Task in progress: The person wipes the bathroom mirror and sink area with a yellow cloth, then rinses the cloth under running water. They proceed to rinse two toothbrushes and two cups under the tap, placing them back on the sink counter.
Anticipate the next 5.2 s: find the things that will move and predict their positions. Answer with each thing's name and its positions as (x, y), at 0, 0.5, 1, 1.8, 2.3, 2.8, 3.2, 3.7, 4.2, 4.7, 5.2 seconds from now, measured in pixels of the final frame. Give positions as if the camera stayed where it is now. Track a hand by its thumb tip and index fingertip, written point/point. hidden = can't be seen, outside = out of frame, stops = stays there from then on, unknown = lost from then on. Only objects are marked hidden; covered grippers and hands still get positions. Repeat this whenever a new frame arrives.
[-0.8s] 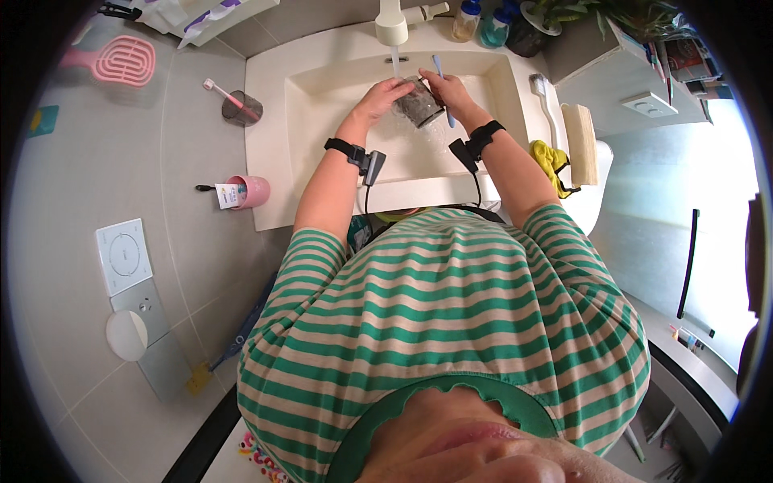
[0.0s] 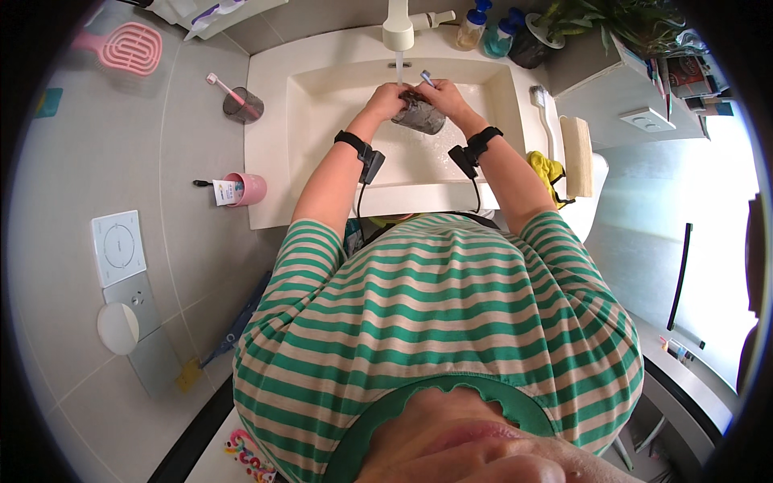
gray translucent mug with handle: (419, 114) (404, 94) (397, 89) (340, 104) (340, 103) (350, 98) (396, 89) (394, 88) (394, 92) (381, 105) (360, 134)
blue toothbrush: (429, 81) (424, 86) (424, 104) (388, 90) (426, 94) (425, 91) (462, 99) (469, 103) (466, 98) (455, 100) (488, 99)
left hand: (402, 103)/(412, 93) (392, 98)/(397, 87) (406, 110)/(376, 86) (341, 116)/(313, 93) (335, 105)/(318, 103) (343, 99)/(326, 97) (395, 100)/(376, 94) (403, 109)/(381, 83) (400, 112)/(380, 85) (373, 115)/(368, 94) (355, 152)/(345, 123)
right hand: (417, 86)/(420, 97) (412, 88)/(417, 92) (422, 79)/(413, 92) (381, 83)/(378, 91) (436, 95)/(436, 103) (436, 91)/(436, 100) (472, 102)/(471, 109) (478, 111)/(477, 115) (475, 108)/(476, 112) (466, 110)/(468, 110) (486, 115)/(493, 114)

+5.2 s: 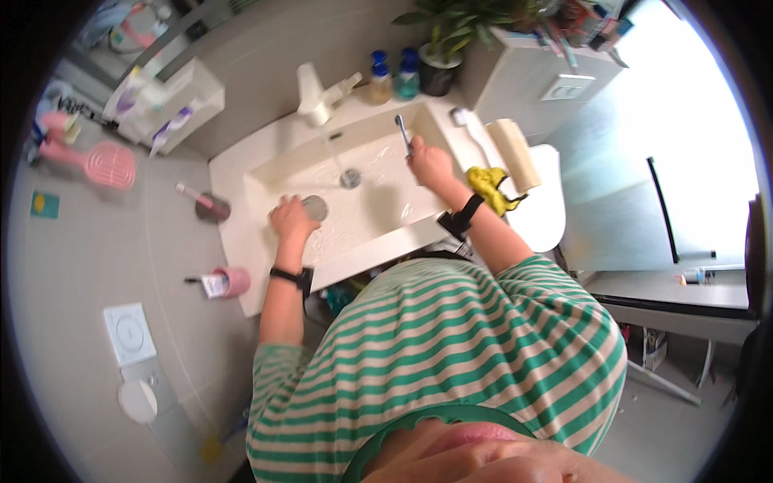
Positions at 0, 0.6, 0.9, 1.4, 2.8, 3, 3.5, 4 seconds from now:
gray translucent mug with handle: (313, 209) (310, 189) (272, 210) (231, 234) stops
blue toothbrush: (406, 138) (294, 150) (256, 192) (214, 223) stops
pink cup: (233, 281) (233, 281) (233, 281) (237, 290) (325, 210) (303, 219) stops
black and yellow toothbrush: (197, 280) (197, 280) (197, 280) (201, 293) (356, 144) (337, 159) (341, 160) (348, 158)
white toothpaste tube: (215, 285) (215, 285) (215, 285) (223, 297) (329, 200) (306, 205) (299, 202) (301, 198)
left hand: (312, 226)/(297, 203) (325, 206)/(298, 187) (289, 226)/(256, 225) (262, 272)/(234, 294) (338, 219)/(312, 206) (319, 225)/(290, 215) stops
right hand: (410, 153)/(417, 150) (306, 174)/(313, 154) (269, 195)/(276, 192) (231, 222)/(239, 204) (353, 115)/(352, 111) (333, 150)/(340, 158) (335, 152)/(339, 158) (339, 158)/(344, 166)

